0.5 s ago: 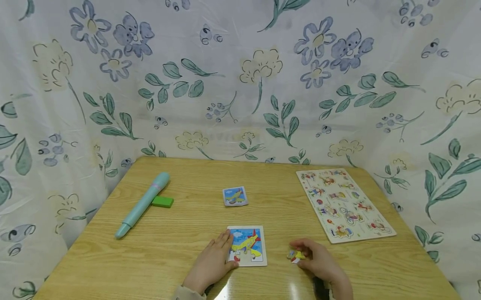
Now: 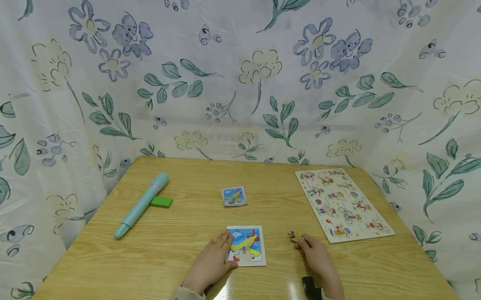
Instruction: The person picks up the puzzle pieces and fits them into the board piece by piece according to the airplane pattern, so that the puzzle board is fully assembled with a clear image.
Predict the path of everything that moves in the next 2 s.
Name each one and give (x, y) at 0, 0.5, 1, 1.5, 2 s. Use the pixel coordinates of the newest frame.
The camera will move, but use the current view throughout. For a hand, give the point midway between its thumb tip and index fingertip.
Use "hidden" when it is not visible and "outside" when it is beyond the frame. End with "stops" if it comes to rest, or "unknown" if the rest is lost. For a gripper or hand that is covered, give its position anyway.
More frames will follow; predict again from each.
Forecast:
yellow airplane puzzle piece: (295, 237) (273, 238) (253, 247) (245, 254) (245, 256)
right hand: (293, 241) (273, 242) (254, 249) (246, 257) (248, 260)

